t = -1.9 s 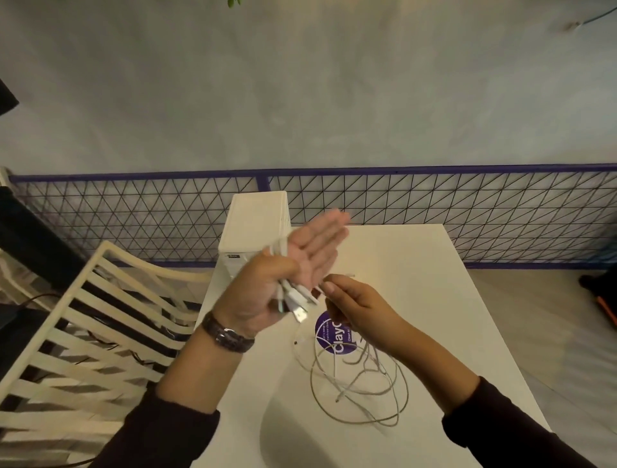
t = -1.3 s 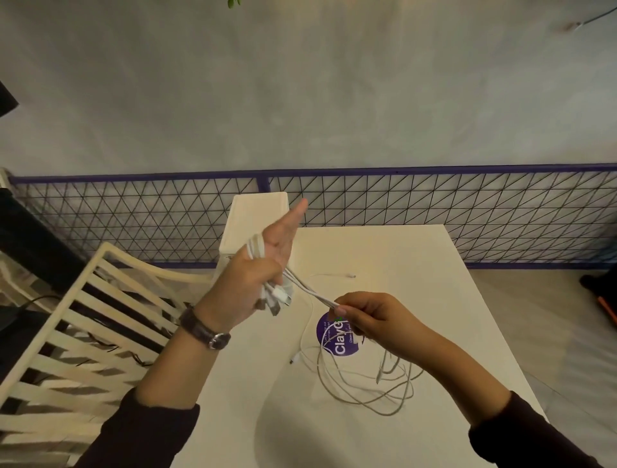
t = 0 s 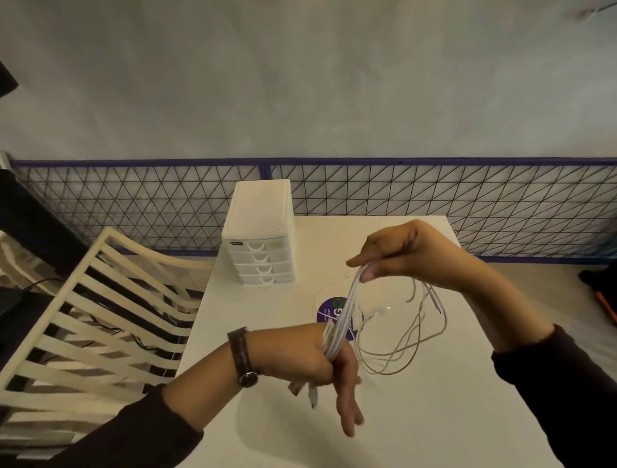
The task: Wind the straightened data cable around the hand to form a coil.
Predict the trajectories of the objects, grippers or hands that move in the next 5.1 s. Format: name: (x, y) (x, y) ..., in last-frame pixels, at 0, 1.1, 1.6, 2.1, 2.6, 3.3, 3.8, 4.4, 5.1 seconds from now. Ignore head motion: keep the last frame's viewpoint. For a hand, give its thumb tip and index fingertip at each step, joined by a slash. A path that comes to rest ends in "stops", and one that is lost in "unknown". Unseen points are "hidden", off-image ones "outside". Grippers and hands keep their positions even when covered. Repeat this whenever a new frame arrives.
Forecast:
bundle of white data cables: (347, 314) (306, 279) (319, 278) (319, 285) (322, 317) (308, 286) (292, 261) (306, 275) (327, 310)
left hand: (325, 378)/(347, 406) (302, 261)/(308, 196) (315, 292)/(361, 246) (341, 299)/(340, 314) (347, 303)/(349, 358) (328, 249)/(361, 251) (315, 284)/(326, 213) (331, 292)/(340, 257) (339, 341)/(361, 348)
right hand: (360, 276)/(345, 262) (333, 296)/(338, 295) (343, 285)/(350, 287) (338, 282)/(336, 278) (341, 268)/(330, 249) (319, 296)/(314, 298) (322, 321)/(323, 333) (328, 304)/(332, 296) (333, 242)/(342, 236)

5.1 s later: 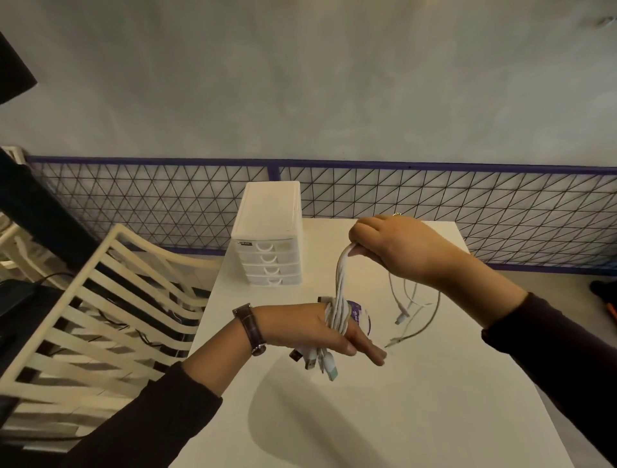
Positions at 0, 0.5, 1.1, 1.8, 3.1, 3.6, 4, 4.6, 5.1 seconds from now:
bundle of white data cables: (338, 314) (352, 315) (327, 276) (328, 285) (333, 299) (325, 280) (325, 278) (332, 282) (344, 269)
left hand: (350, 345)/(371, 353) (376, 354)/(398, 358) (353, 294)/(378, 237) (357, 319)/(350, 311) (375, 292)/(358, 333) (350, 262)/(340, 296) (351, 256)/(377, 268) (365, 293)/(392, 288) (346, 274)/(351, 266)
right hand: (347, 245)/(355, 240) (323, 271)/(325, 266) (333, 314)/(332, 312) (352, 309)/(352, 297) (323, 298)/(334, 315) (343, 249)/(313, 293) (341, 295)/(319, 291) (336, 289)/(317, 284) (355, 274)/(339, 260)

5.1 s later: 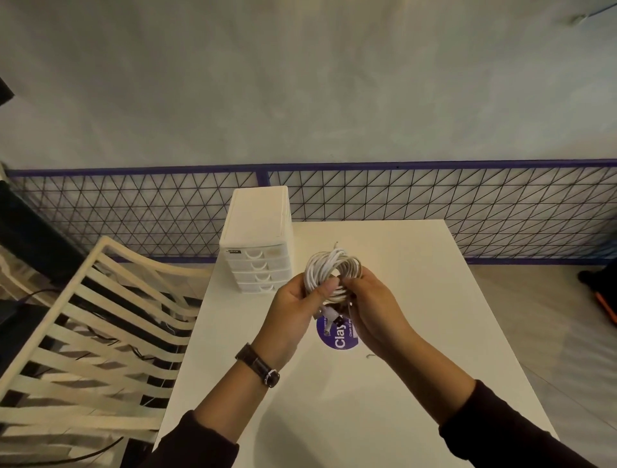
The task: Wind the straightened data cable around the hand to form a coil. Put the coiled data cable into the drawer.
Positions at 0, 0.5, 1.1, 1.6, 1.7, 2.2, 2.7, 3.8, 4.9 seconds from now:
bundle of white data cables: (332, 275) (325, 288) (320, 292) (307, 290) (304, 290) (303, 294) (273, 283) (325, 317) (316, 301)
left hand: (334, 280)/(338, 271) (340, 285)/(345, 285) (325, 272)/(332, 269) (313, 281)/(321, 258) (307, 280)/(316, 259) (304, 277)/(320, 271) (270, 261)/(271, 271) (342, 308)/(352, 297) (339, 304)/(338, 288)
right hand: (343, 279)/(327, 266) (339, 275)/(325, 263) (324, 269)/(311, 249) (315, 276)/(311, 246) (310, 278)/(308, 243) (315, 311)/(324, 246) (366, 311)/(359, 303) (306, 286)/(318, 281) (327, 276)/(330, 280)

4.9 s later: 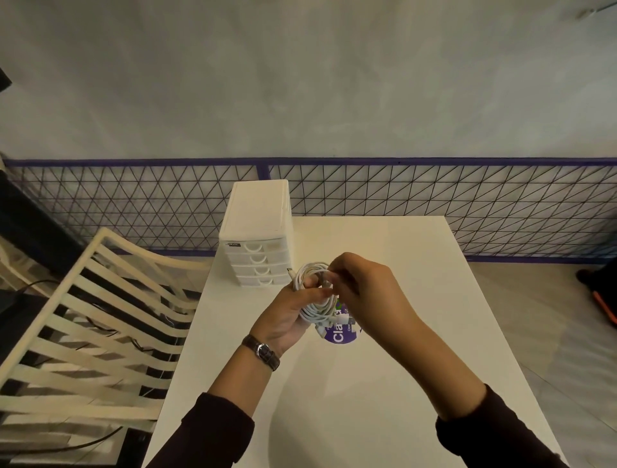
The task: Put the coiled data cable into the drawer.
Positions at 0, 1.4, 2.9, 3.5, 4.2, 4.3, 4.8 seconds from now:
bundle of white data cables: (315, 294) (327, 288) (342, 282) (340, 284) (331, 287) stops
left hand: (338, 298)/(337, 282) (303, 277)/(327, 276) (347, 302)/(355, 288) (335, 287)/(328, 266) (324, 298)/(336, 288) (325, 299)/(337, 289) (312, 293)/(316, 291)
right hand: (326, 269)/(329, 273) (332, 281)/(328, 277) (351, 285)/(340, 277) (335, 278)/(328, 282) (332, 287)/(333, 278) (336, 284)/(335, 277) (340, 284)/(337, 276)

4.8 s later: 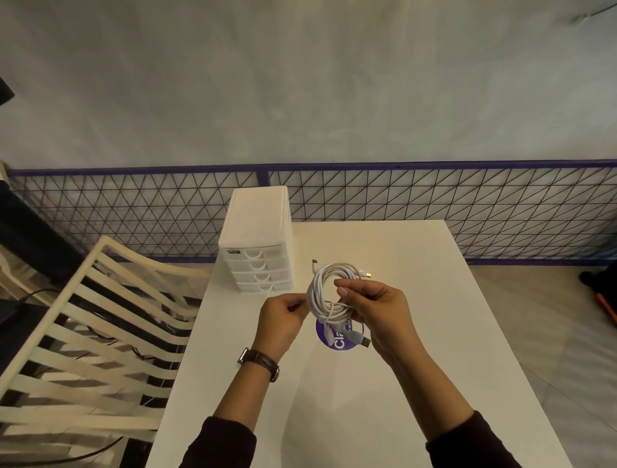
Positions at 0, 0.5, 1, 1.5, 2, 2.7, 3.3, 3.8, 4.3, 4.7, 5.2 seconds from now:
bundle of white data cables: (335, 293) (349, 289) (348, 288) (345, 284) (343, 284) (343, 278) (337, 276) (338, 272) (349, 277) (347, 287) (372, 341)
left hand: (312, 300)/(315, 298) (335, 333)/(331, 323) (327, 304)/(318, 293) (320, 306)/(320, 298) (327, 298)/(327, 294) (326, 296)/(319, 292) (327, 297)/(328, 293) (333, 300)/(326, 283) (332, 296)/(323, 266) (344, 304)/(325, 278) (349, 343)/(361, 337)
right hand: (339, 291)/(336, 283) (352, 287)/(353, 278) (343, 293)/(349, 275) (339, 293)/(347, 270) (337, 298)/(349, 272) (335, 297)/(344, 272) (330, 299)/(340, 276) (345, 282)/(344, 269) (361, 284)/(349, 273) (360, 292)/(352, 283) (369, 355)/(378, 339)

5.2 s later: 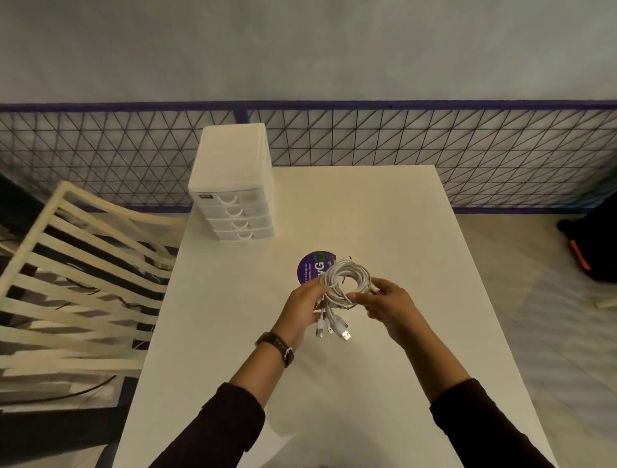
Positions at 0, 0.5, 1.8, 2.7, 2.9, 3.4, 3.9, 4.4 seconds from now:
bundle of white data cables: (344, 286) (355, 326) (215, 265) (215, 265) (215, 265) (289, 324) (265, 309) (172, 218)
translucent plastic drawer: (239, 223) (239, 223) (238, 223) (228, 242) (232, 248) stops
left hand: (327, 288)/(339, 282) (331, 321)/(334, 325) (228, 178)/(227, 160) (221, 174)/(220, 158) (220, 213)/(231, 206) (245, 310)/(260, 302) (221, 302)/(237, 291) (175, 274)/(187, 259)
right hand: (347, 299)/(357, 284) (340, 335)/(362, 332) (233, 246)/(242, 221) (228, 288)/(233, 268) (269, 299)/(281, 279) (320, 349)/(328, 315) (316, 327)/(316, 294) (247, 231)/(232, 208)

